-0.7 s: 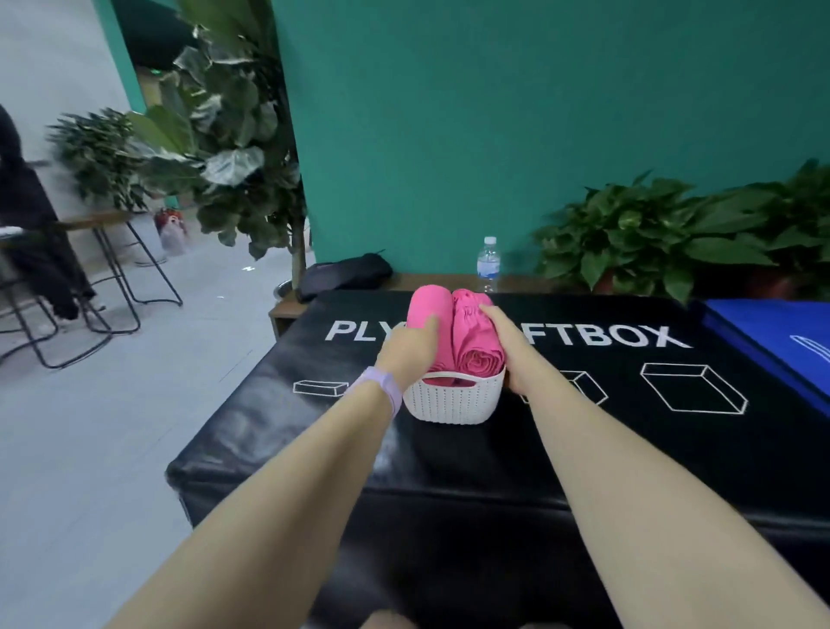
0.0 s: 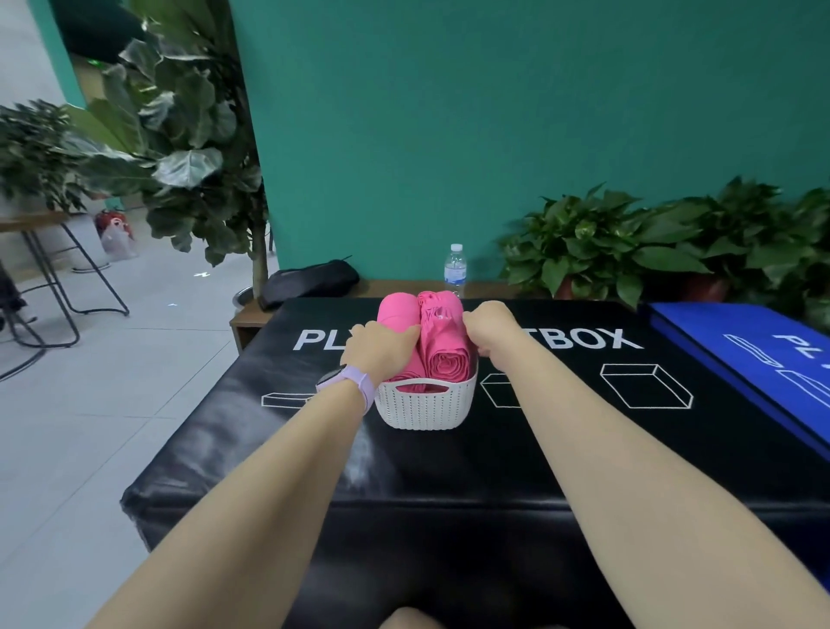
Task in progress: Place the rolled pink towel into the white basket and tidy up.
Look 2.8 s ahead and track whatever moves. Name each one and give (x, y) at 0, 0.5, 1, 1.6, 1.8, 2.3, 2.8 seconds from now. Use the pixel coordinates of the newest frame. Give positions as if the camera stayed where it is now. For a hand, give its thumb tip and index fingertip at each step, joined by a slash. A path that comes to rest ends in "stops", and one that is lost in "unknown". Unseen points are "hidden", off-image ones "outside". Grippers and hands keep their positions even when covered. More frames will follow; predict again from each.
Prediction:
rolled pink towel: (445, 336) (438, 323) (443, 340) (450, 337) (451, 322) (443, 327) (444, 316)
rolled pink towel: (401, 337) (395, 334) (401, 336) (406, 334) (410, 320) (406, 323) (404, 306)
left hand: (412, 327)/(378, 337) (364, 346)/(370, 326) (412, 321)/(373, 326) (415, 310)/(396, 291) (418, 292)/(402, 274) (415, 308)/(394, 285) (416, 290)/(405, 274)
right hand: (468, 320)/(469, 325) (437, 296)/(442, 317) (442, 313)/(452, 303) (430, 319)/(436, 294) (428, 305)/(435, 283) (430, 325)/(437, 290) (433, 299)/(445, 277)

